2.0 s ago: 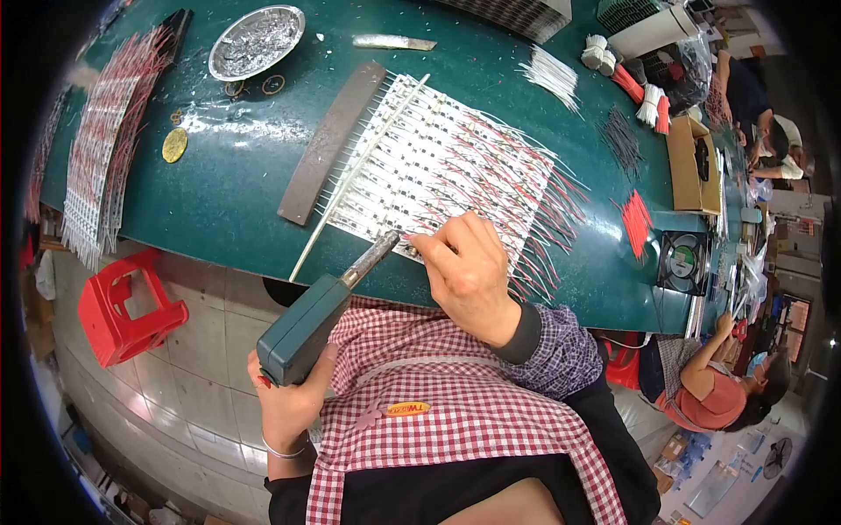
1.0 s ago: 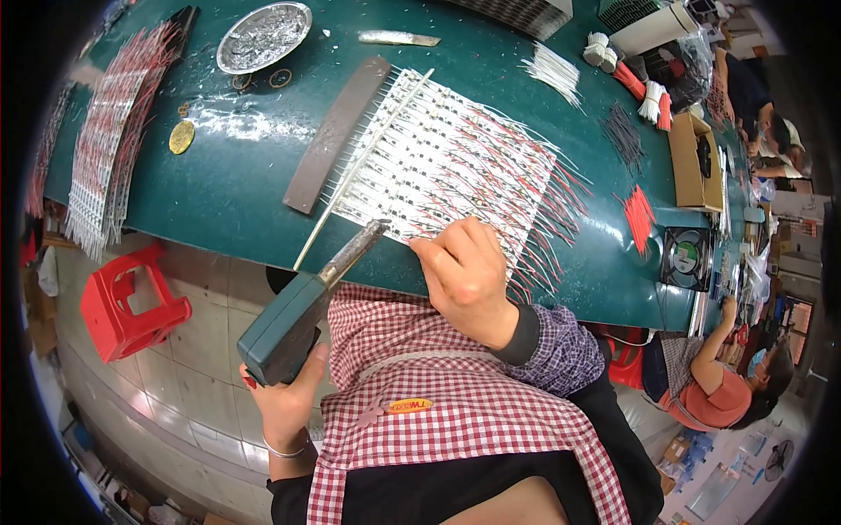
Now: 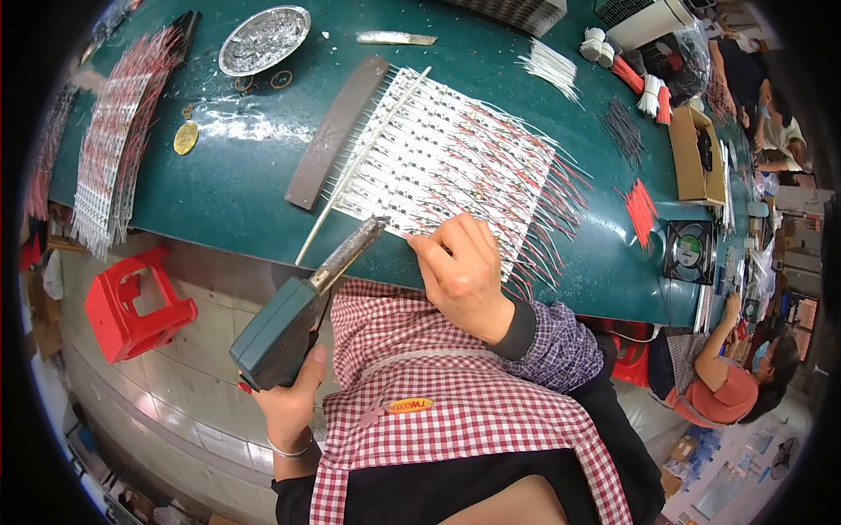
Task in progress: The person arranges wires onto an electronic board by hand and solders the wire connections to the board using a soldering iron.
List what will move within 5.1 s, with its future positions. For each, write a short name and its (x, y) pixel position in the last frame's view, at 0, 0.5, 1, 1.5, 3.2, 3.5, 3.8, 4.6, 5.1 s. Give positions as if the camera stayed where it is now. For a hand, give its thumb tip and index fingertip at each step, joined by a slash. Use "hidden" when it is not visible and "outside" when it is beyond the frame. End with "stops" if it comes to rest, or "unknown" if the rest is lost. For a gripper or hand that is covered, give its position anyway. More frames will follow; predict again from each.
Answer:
green soldering gun: (286, 325) (303, 323) (294, 327) (255, 302) (211, 353) (188, 297) (154, 213) (238, 145) (237, 143)
left hand: (318, 349)/(302, 327) (324, 347)/(311, 322) (321, 349)/(309, 333) (292, 330)/(273, 305) (261, 361)/(242, 340) (231, 309)/(219, 287) (176, 220)/(187, 206) (242, 180)/(215, 191) (316, 238)/(314, 228)

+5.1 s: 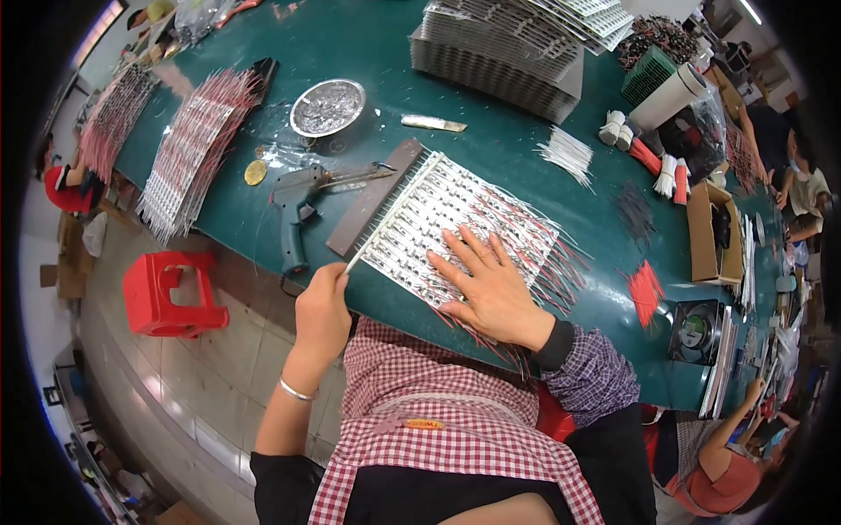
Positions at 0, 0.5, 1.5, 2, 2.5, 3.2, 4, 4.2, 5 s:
long thin pale stick: (390, 214) (336, 325) (351, 299) (357, 292) (368, 270) (378, 252) (387, 235) (388, 233) (401, 215)
left hand: (345, 278)/(345, 270) (309, 394)/(310, 391) (318, 365)/(319, 364) (321, 361)/(323, 360) (329, 337)/(330, 335) (334, 326)/(335, 323) (342, 306)/(344, 302) (344, 304)/(346, 300) (351, 287)/(355, 283)

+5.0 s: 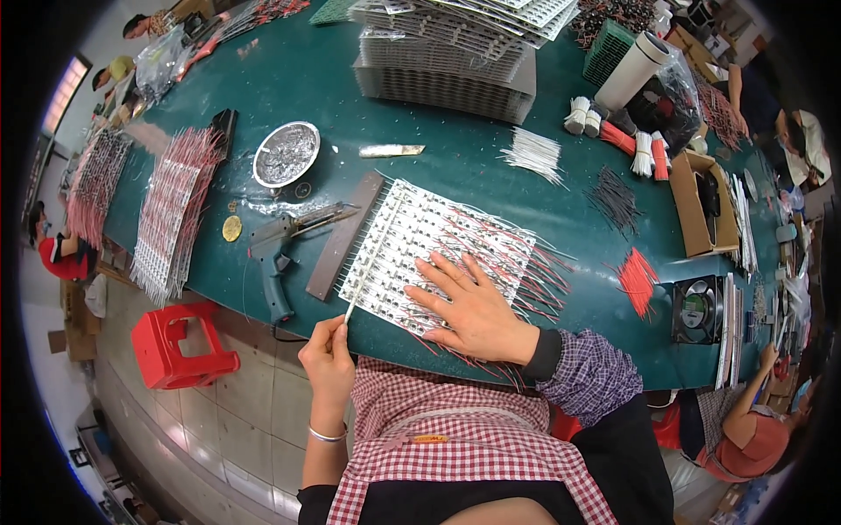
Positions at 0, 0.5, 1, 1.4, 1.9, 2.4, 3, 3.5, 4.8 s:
long thin pale stick: (373, 251) (379, 238) (380, 249) (382, 242) (384, 240) (389, 246) (421, 259) (389, 243) (398, 232)
left hand: (339, 326)/(343, 321) (347, 308)/(348, 304) (346, 315)/(347, 311) (352, 319)/(350, 315) (349, 310)/(347, 305) (382, 315)/(360, 303) (387, 319)/(384, 310) (356, 306)/(366, 278) (360, 305)/(377, 252)
right hand: (429, 334)/(411, 288) (428, 336)/(408, 289) (433, 210)/(427, 192) (419, 183)/(422, 179) (424, 193)/(418, 179) (428, 212)/(420, 191) (463, 221)/(451, 209) (426, 190)/(423, 190) (407, 246)/(406, 222)

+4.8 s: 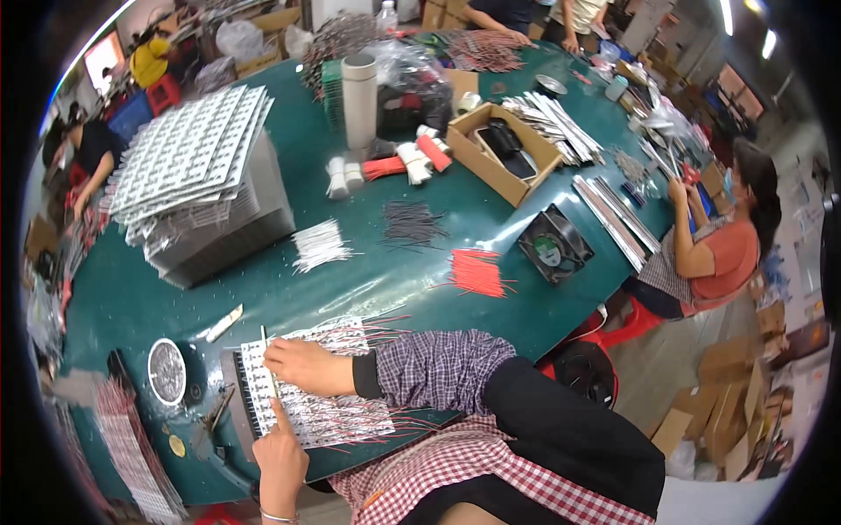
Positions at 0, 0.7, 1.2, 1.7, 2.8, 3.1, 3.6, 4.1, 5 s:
green soldering gun: (208, 441) (208, 441) (208, 441) (208, 441) (158, 445) (178, 433) (201, 432) (206, 430) (211, 435)
long thin pale stick: (272, 374) (206, 423) (189, 419) (184, 461) (177, 465) stops
small bunch of white wires: hidden hidden hidden hidden hidden (324, 252) (316, 252) (311, 250) (307, 274)
left hand: (289, 443)/(268, 400) (235, 471)/(208, 442) (227, 485)/(203, 458) (210, 492)/(195, 487) (210, 463)/(185, 430) (213, 443)/(185, 420) (230, 439)/(203, 418) (233, 435)/(208, 415) (241, 446)/(214, 426)
right hand: (285, 380)/(271, 364) (337, 439)/(304, 403) (345, 445)/(318, 423) (355, 435)/(325, 418) (363, 381)/(341, 365) (339, 261)/(332, 252) (335, 257)/(332, 254) (329, 257)/(325, 249) (330, 280)/(330, 279)

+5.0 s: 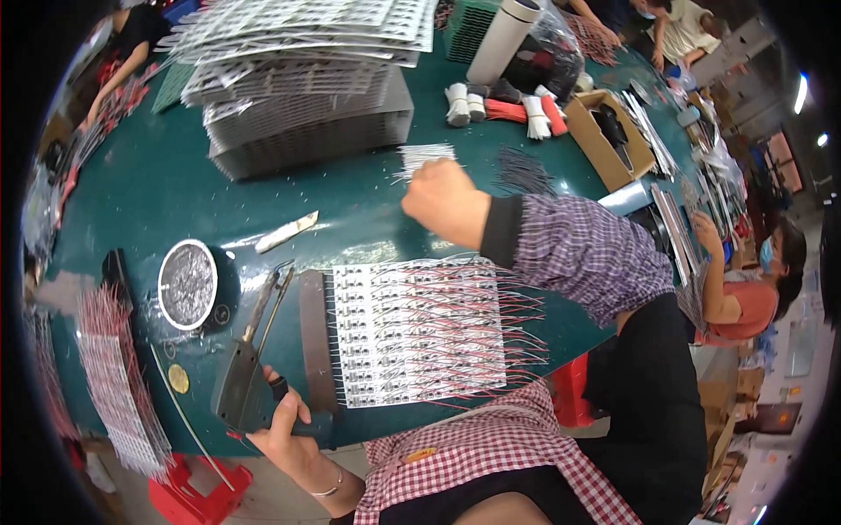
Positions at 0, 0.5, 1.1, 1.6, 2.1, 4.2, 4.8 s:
green soldering gun: (240, 378) (251, 376) (253, 381) (258, 372) (260, 372) (306, 371) (298, 379)
small bunch of white wires: (407, 197) (434, 210) (410, 223) (406, 212) (401, 224) (368, 270) (369, 281)
left hand: (288, 397)/(250, 368) (292, 394)/(255, 361) (297, 398)/(261, 365) (302, 390)/(266, 359) (303, 384)/(266, 358) (342, 384)/(318, 369) (337, 391)/(318, 373)
right hand: (432, 210)/(433, 209) (458, 210)/(460, 210) (440, 235)/(441, 227) (437, 229)/(439, 225) (425, 235)/(419, 228) (400, 282)/(381, 267) (404, 289)/(378, 274)

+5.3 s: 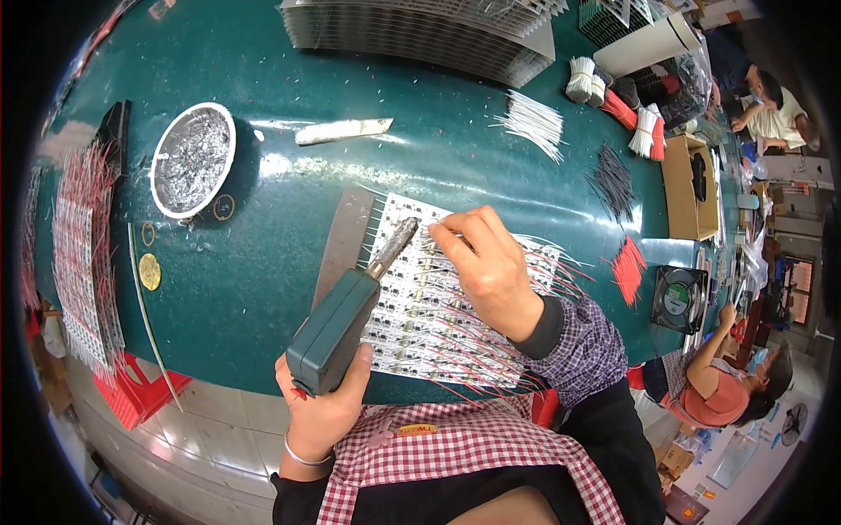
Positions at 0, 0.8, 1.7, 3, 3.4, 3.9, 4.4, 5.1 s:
green soldering gun: (338, 323) (327, 330) (330, 343) (339, 346) (252, 365) (219, 365) (321, 363) (330, 361)
small bunch of white wires: (426, 228) (425, 228) (421, 244) (421, 244) (423, 244) (427, 245) (416, 258) (417, 259)
left hand: (364, 354)/(349, 337) (357, 353)/(344, 338) (352, 365)/(341, 345) (363, 367)/(351, 350) (292, 377)/(250, 354) (269, 372)/(236, 344) (352, 380)/(337, 369) (357, 382)/(343, 372)
right hand: (455, 254)/(442, 228) (453, 252)/(441, 229) (452, 272)/(435, 244) (451, 273)/(437, 244) (457, 270)/(433, 242) (453, 275)/(442, 245) (446, 285)/(433, 258) (445, 283)/(435, 259)

